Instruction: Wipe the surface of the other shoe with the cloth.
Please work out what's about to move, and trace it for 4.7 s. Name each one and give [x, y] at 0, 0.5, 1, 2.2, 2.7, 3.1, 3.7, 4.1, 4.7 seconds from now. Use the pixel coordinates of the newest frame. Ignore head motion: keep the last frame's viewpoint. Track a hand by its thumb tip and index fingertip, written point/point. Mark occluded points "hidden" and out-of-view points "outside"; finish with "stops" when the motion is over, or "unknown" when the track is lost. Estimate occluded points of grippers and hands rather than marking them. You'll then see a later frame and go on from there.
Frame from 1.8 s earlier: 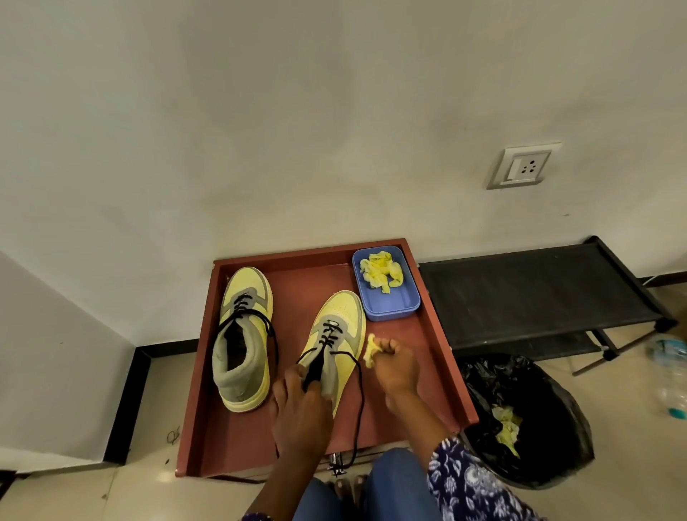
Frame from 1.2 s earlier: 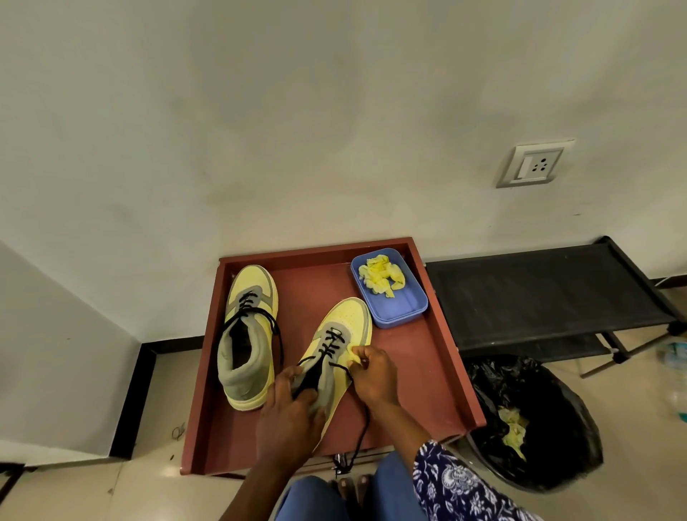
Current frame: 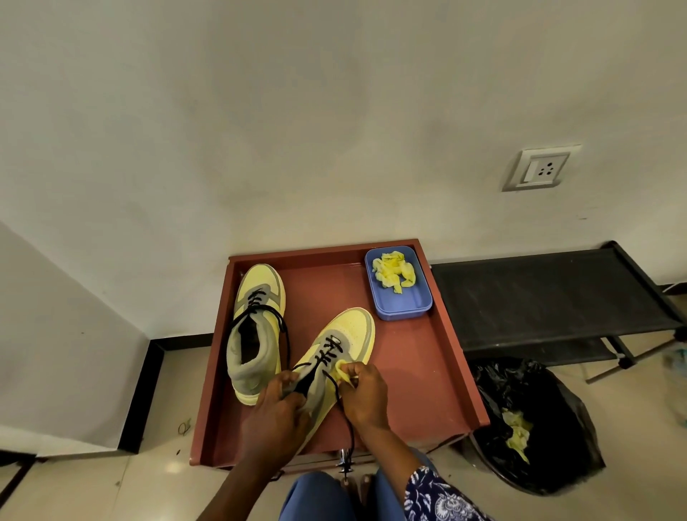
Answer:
yellow and grey sneaker: [325, 365] [342, 373] stops
small yellow cloth: [342, 372] [361, 378] [355, 387] [353, 375] [361, 378] [385, 340] [357, 410] [363, 405] [400, 342]
left hand: [306, 416]/[305, 414] [320, 419]/[317, 421] [320, 416]/[318, 417] [319, 415]/[319, 414] stops
right hand: [345, 383]/[340, 369] [363, 385]/[359, 371] [363, 388]/[349, 372] [350, 381]/[346, 377] [361, 385]/[358, 390] [383, 354]/[376, 345] [352, 419]/[352, 411] [357, 413]/[358, 404] [401, 348]/[401, 340]

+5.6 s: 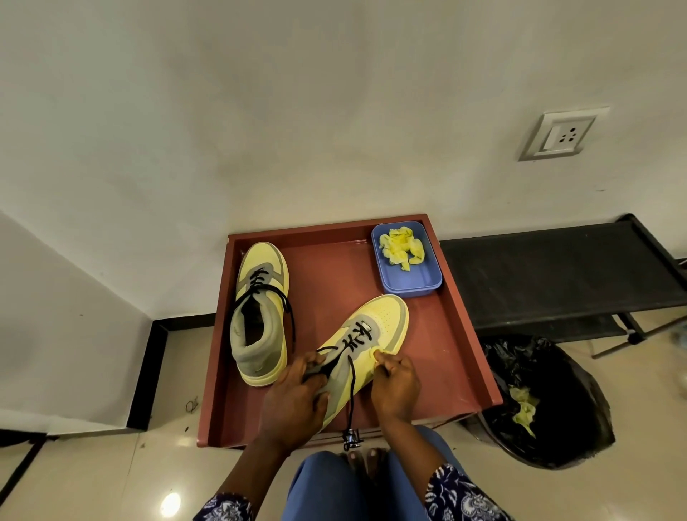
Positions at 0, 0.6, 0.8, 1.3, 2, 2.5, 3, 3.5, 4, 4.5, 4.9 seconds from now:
yellow and grey sneaker: [349, 352] [349, 352] [347, 353] [347, 353] [347, 351] [347, 351] [346, 353] [346, 357] [358, 370] stops
small yellow cloth: [379, 360] [399, 302] [402, 308] [374, 370] [406, 317] [398, 339] [387, 367] [405, 354] [439, 350] [436, 351] [423, 370]
left hand: [327, 398]/[329, 391] [325, 399]/[328, 393] [325, 399]/[328, 391] [326, 399]/[329, 393] [326, 399]/[329, 393] [325, 397]/[328, 393] [339, 386]/[326, 383] [344, 367]/[336, 363] [356, 383]/[346, 371] [355, 386]/[349, 370] [353, 388]/[350, 369]
right hand: [382, 362]/[379, 349] [407, 307]/[401, 296] [406, 318]/[402, 306] [372, 376]/[373, 370] [410, 319]/[410, 313] [398, 341]/[395, 338] [386, 369]/[388, 360] [405, 359]/[404, 347] [443, 355]/[442, 347] [438, 356]/[437, 344] [423, 373]/[431, 360]

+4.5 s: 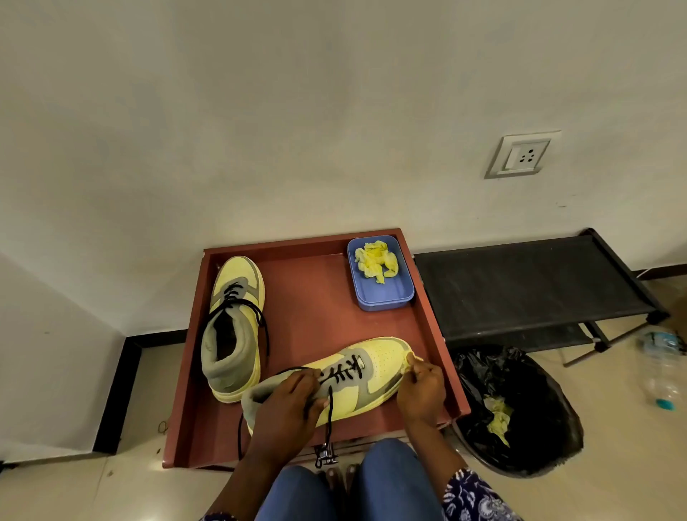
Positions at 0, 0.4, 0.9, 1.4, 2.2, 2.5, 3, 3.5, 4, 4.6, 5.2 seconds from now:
small yellow cloth: [409, 363] [396, 382] [402, 343] [384, 360] [404, 345] [387, 336] [345, 346] [390, 336] [363, 345] [377, 365] [369, 361]
right hand: [410, 368]/[410, 356] [395, 385]/[404, 372] [409, 351]/[400, 337] [388, 378]/[378, 352] [412, 354]/[405, 339] [391, 333]/[393, 326] [357, 341]/[341, 347] [398, 333]/[393, 329] [367, 343]/[357, 332] [378, 380]/[370, 367] [374, 376]/[363, 358]

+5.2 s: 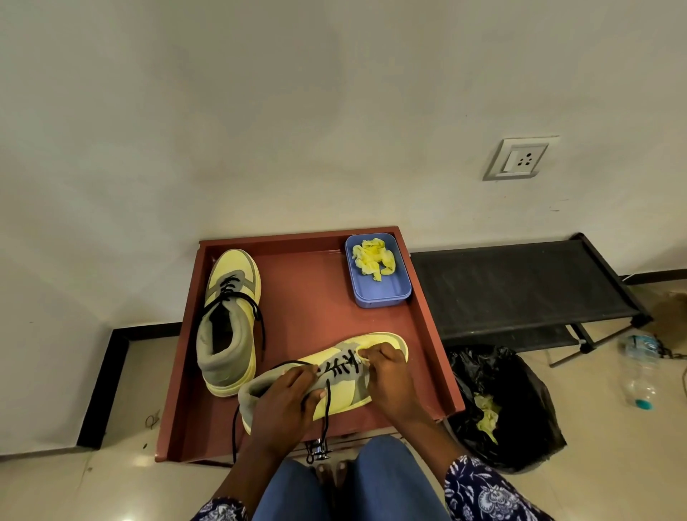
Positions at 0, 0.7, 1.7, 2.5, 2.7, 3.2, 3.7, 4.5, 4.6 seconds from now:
yellow and grey sneaker: [327, 376] [325, 376] [326, 375] [327, 374] [328, 376] [332, 376] [343, 370] [324, 348] [322, 349]
small yellow cloth: [365, 357] [406, 343] [371, 395] [397, 333] [400, 336] [411, 352] [421, 355] [379, 383] [375, 388]
left hand: [321, 390]/[317, 373] [320, 390]/[316, 374] [321, 391]/[318, 374] [322, 391]/[320, 378] [323, 384]/[317, 376] [321, 384]/[327, 380] [333, 364]/[334, 367] [293, 329]/[295, 327] [290, 329]/[295, 323]
right hand: [369, 371]/[359, 353] [412, 355]/[405, 344] [375, 397]/[370, 392] [400, 349]/[393, 333] [402, 352]/[394, 349] [408, 361]/[402, 362] [431, 367]/[422, 361] [385, 391]/[372, 376] [380, 392]/[367, 378]

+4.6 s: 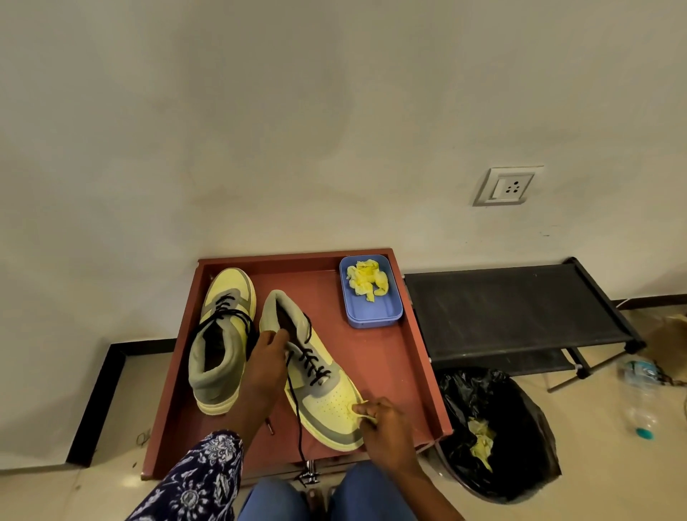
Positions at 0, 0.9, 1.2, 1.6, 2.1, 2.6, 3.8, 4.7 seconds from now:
yellow and grey sneaker: [312, 370] [300, 366] stops
small yellow cloth: [363, 410] [325, 436] [332, 415] [321, 372] [323, 423] [293, 455] [325, 370] [316, 364]
left hand: [281, 348]/[287, 342] [308, 415]/[288, 413] [311, 416]/[289, 406] [306, 417]/[291, 415] [306, 416]/[289, 415] [305, 416]/[283, 410] [308, 416]/[288, 421] [304, 412]/[284, 411]
right hand: [368, 414]/[356, 399] [336, 449]/[320, 447] [337, 428]/[329, 411] [330, 382]/[323, 363] [332, 443]/[322, 441] [291, 469]/[288, 458] [331, 375]/[323, 365] [322, 370]/[312, 358]

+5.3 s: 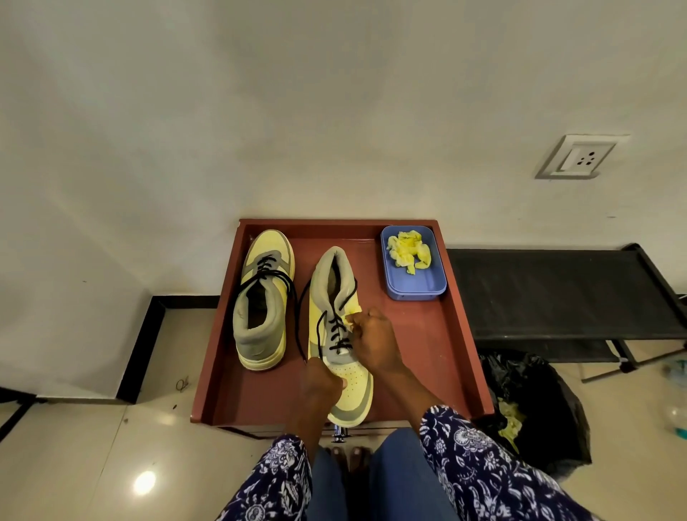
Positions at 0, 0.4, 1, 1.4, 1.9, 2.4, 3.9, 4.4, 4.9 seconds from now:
yellow and grey sneaker: [338, 331] [338, 331] [338, 332] [338, 332] [339, 332] [337, 332] [333, 349] [341, 352] [345, 349]
small yellow cloth: [351, 319] [362, 334] [357, 308] [362, 327] [360, 298] [368, 336] [371, 381] [392, 349] [361, 375]
right hand: [360, 332]/[349, 317] [369, 349]/[357, 337] [362, 312]/[352, 300] [368, 339]/[357, 326] [360, 301]/[354, 297] [375, 345]/[364, 332] [370, 384]/[371, 371] [385, 355]/[390, 347] [357, 379]/[359, 372]

